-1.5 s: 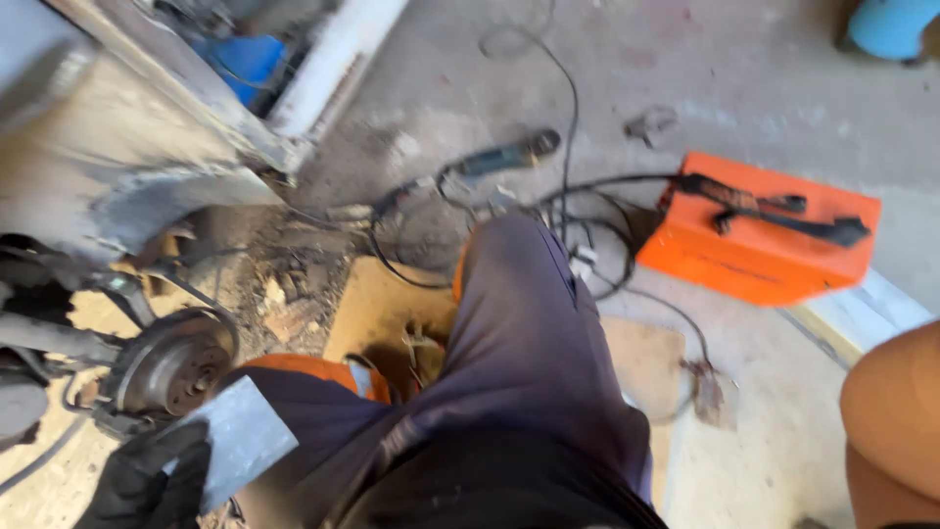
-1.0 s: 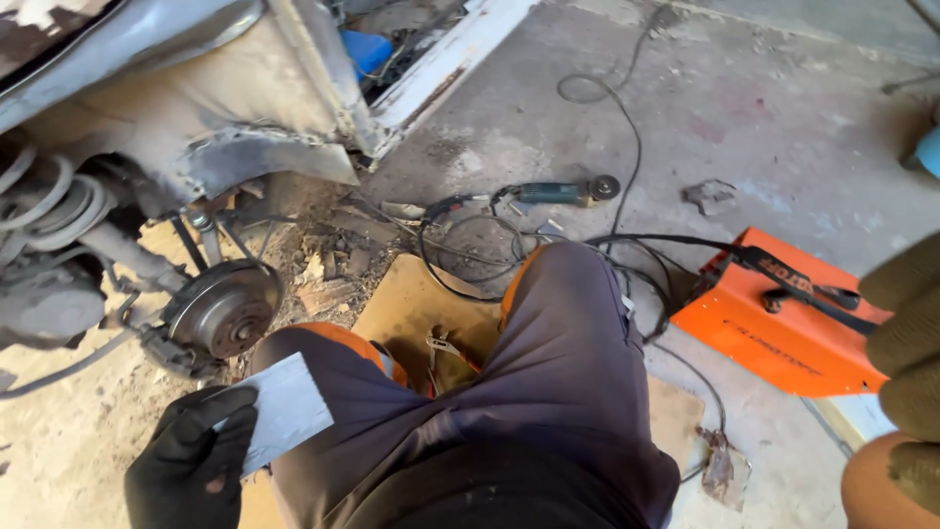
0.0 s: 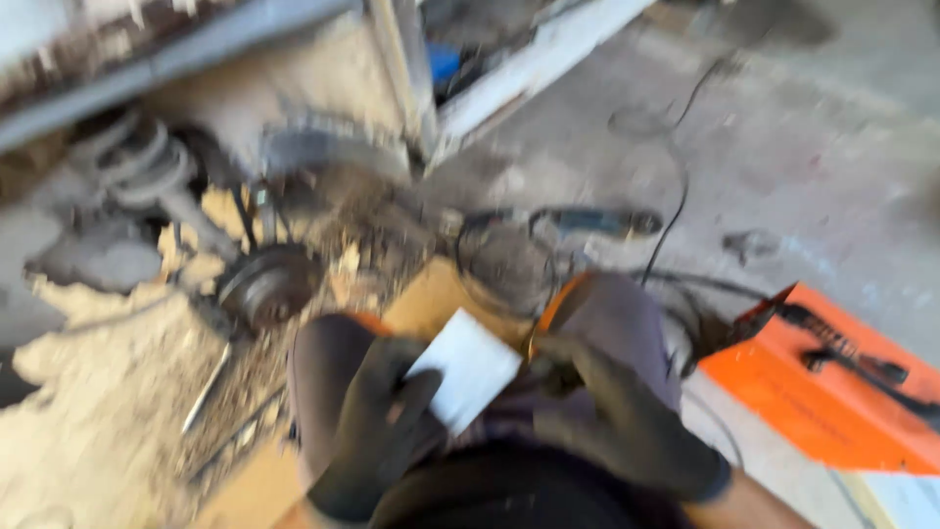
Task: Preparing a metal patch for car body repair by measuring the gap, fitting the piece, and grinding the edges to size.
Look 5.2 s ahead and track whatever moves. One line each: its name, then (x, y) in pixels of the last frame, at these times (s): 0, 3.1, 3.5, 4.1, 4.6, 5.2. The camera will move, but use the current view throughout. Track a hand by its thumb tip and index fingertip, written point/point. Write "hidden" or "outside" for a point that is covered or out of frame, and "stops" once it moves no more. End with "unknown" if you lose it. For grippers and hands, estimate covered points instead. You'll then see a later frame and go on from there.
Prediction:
small sheet metal patch: (464, 369) (663, 201) (879, 270) (731, 314) (670, 332) (651, 348)
angle grinder: (602, 222) outside outside outside outside (852, 481)
left hand: (431, 374)/(424, 368) (641, 273)/(646, 207) (852, 338)/(863, 278) (825, 514)/(793, 465) (650, 339)/(659, 285) (629, 353)/(624, 352)
right hand: (540, 416)/(531, 349) outside outside outside outside (816, 497)/(834, 473)

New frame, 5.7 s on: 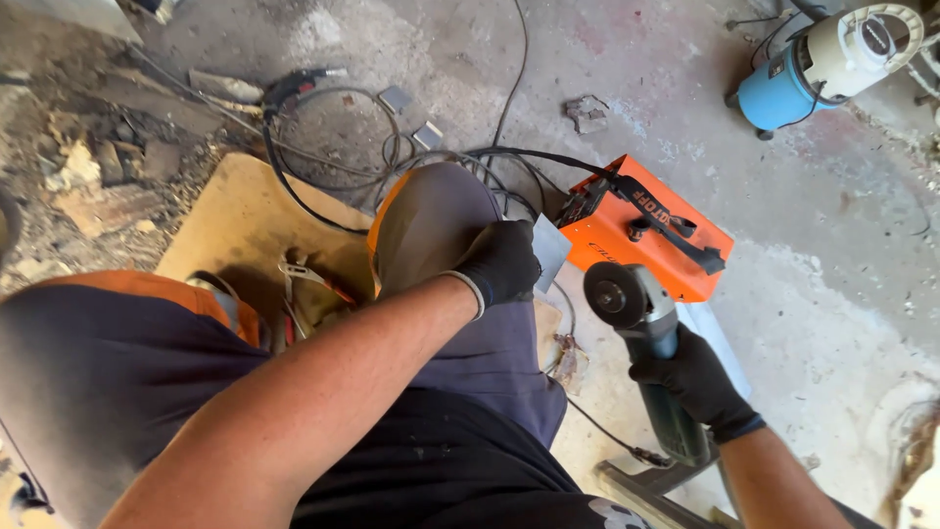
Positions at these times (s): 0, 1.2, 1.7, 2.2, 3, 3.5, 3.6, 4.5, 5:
angle grinder: (651, 353) (629, 343) stops
left hand: (525, 271)/(512, 273) (527, 272)/(516, 268) (528, 276)/(515, 271) (531, 281)/(517, 269) stops
right hand: (626, 373)/(646, 347) (601, 365)/(625, 340) (600, 361)/(623, 336) (597, 364)/(622, 341) (601, 366)/(615, 338) stops

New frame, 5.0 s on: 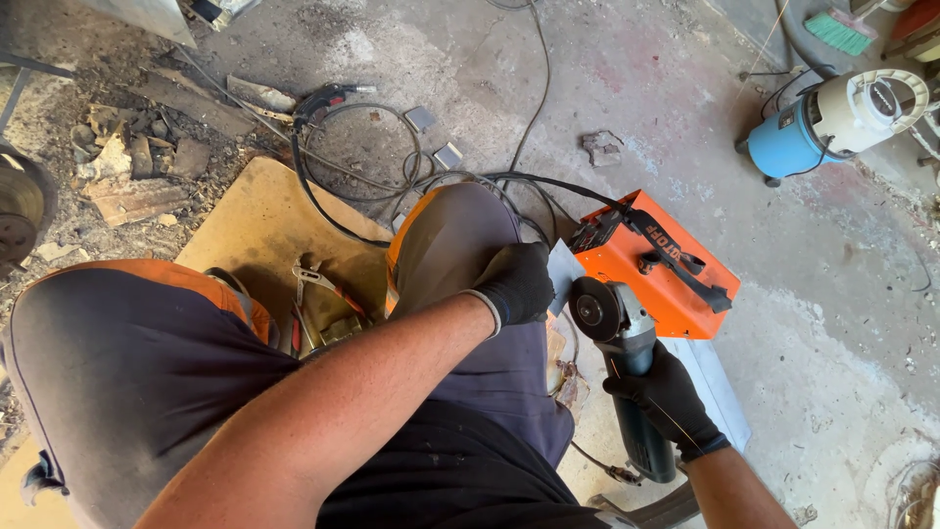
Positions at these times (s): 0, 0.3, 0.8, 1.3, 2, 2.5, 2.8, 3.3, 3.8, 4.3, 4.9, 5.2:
right hand: (609, 385)/(623, 360) (610, 382)/(623, 356) (608, 380)/(620, 350) (608, 378)/(623, 351) (608, 379)/(623, 351) (609, 377)/(622, 353) (608, 377)/(621, 349) (608, 377)/(623, 351) (609, 375)/(623, 349) (609, 374)/(622, 346) stops

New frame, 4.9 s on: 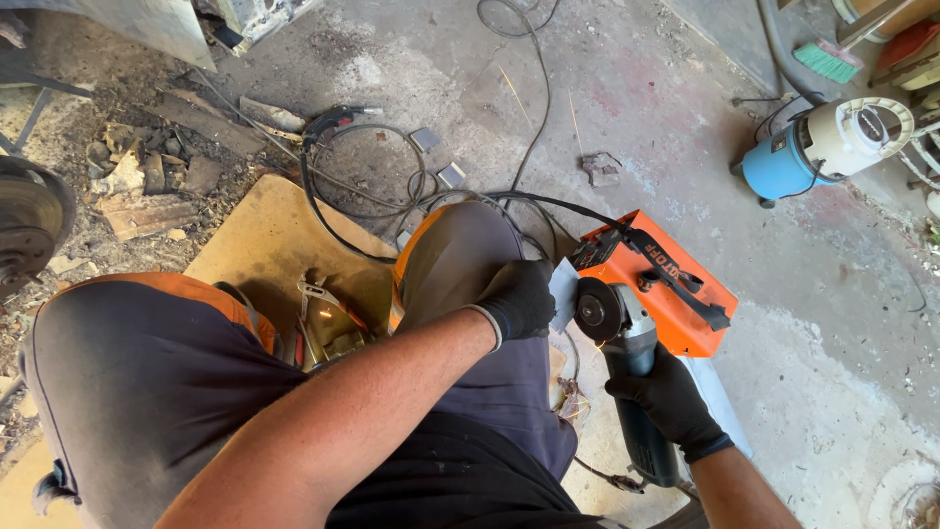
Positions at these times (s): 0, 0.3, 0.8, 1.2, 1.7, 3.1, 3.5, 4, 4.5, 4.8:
small sheet metal patch: (562, 291) (563, 292) (563, 292) (563, 292) (569, 302) (569, 352) (577, 327) (580, 307) (581, 298) (561, 311)
angle grinder: (632, 375) (634, 373) (632, 371) (630, 370) (666, 377) (696, 406) (657, 371) (655, 386) (652, 374) (673, 391)
left hand: (549, 336)/(534, 317) (549, 335)/(536, 316) (549, 337)/(539, 316) (541, 320)/(533, 317) (552, 312)/(552, 299) (562, 343)/(556, 335) (556, 319)/(545, 327) (560, 299)/(551, 307) (564, 292)/(565, 289) (535, 321)/(557, 303)
right hand: (609, 387)/(623, 358) (611, 384)/(624, 355) (610, 383)/(624, 354) (608, 381)/(624, 355) (655, 391)/(640, 372) (676, 419)/(697, 385) (642, 411)/(688, 366) (637, 424)/(687, 378) (637, 414)/(683, 369) (651, 425)/(689, 383)

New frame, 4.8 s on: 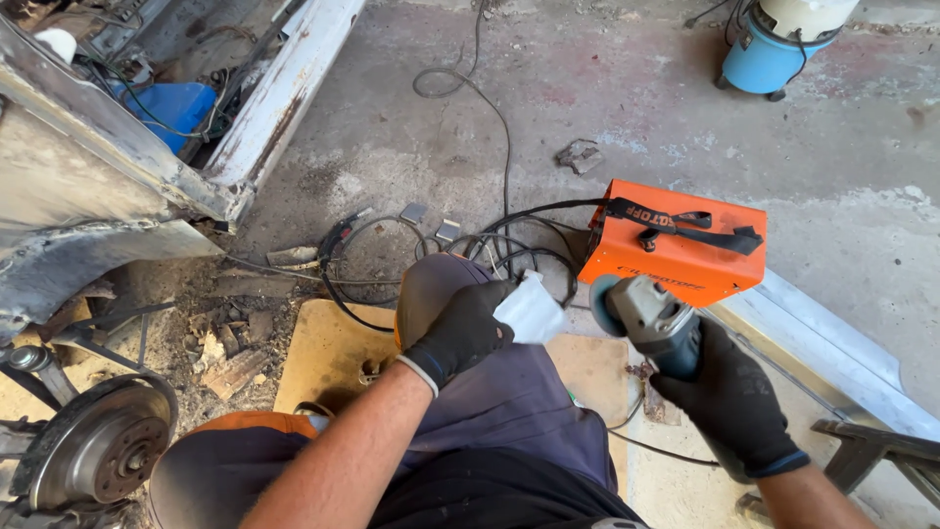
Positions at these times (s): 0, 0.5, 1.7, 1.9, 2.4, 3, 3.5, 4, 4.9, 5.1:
small sheet metal patch: (527, 312) (519, 326) (531, 328) (518, 313) (514, 312) (506, 313) (524, 311) (517, 315) (529, 308) (526, 306)
angle grinder: (668, 338) (668, 335) (621, 326) (625, 340) (648, 334) (633, 338) (652, 331) (628, 343) (636, 340) (646, 346)
left hand: (505, 330)/(522, 306) (506, 320)/(507, 320) (514, 324)/(512, 319) (501, 316)/(506, 299) (493, 315)/(507, 298) (487, 316)/(502, 301) (494, 334)/(526, 319) (496, 312)/(515, 313) (492, 306)/(524, 310) (481, 309)/(518, 307)
right hand: (657, 379)/(684, 324) (657, 376)/(682, 321) (635, 370)/(650, 305) (643, 378)/(651, 319) (645, 378)/(677, 314) (642, 377)/(655, 319) (641, 376)/(664, 313) (633, 394)/(640, 317) (645, 392)/(649, 320) (653, 395)/(657, 327)

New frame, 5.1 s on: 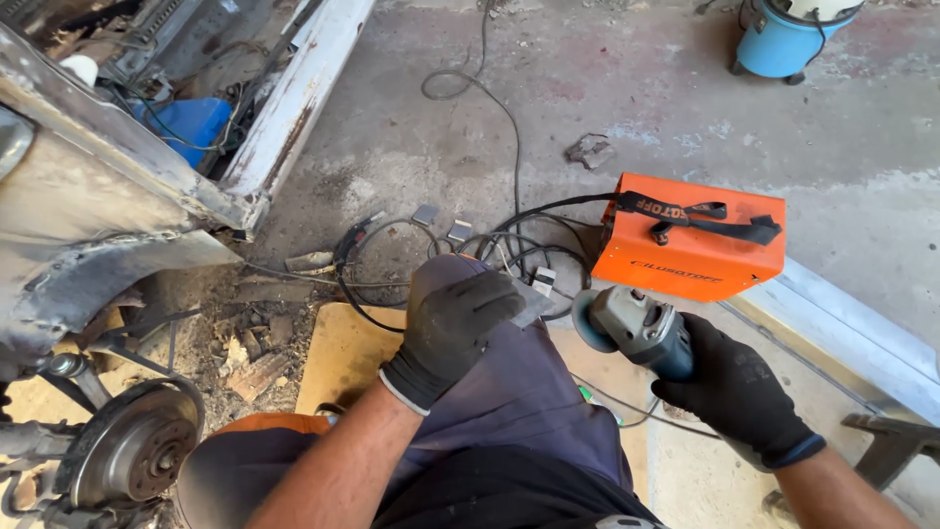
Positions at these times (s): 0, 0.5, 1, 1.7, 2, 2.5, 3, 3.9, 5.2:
small sheet metal patch: (527, 304) (535, 314) (503, 339) (510, 335) (521, 332) (540, 342) (539, 345) (543, 355) (527, 346)
angle grinder: (655, 341) (650, 336) (674, 340) (667, 339) (669, 334) (646, 345) (655, 366) (705, 360) (657, 367)
left hand: (483, 308)/(520, 305) (513, 323)/(529, 318) (522, 378)/(516, 355) (529, 363)/(479, 317) (528, 362)/(509, 305) (520, 347)/(513, 351) (519, 349)/(511, 352) (535, 344)/(538, 333) (521, 363)/(508, 354)
right hand: (664, 390)/(667, 321) (659, 387)/(665, 315) (671, 386)/(687, 329) (657, 381)/(676, 325) (656, 377)/(679, 325) (649, 392)/(658, 321) (662, 415)/(674, 343) (680, 390)/(713, 328) (668, 415)/(676, 349)

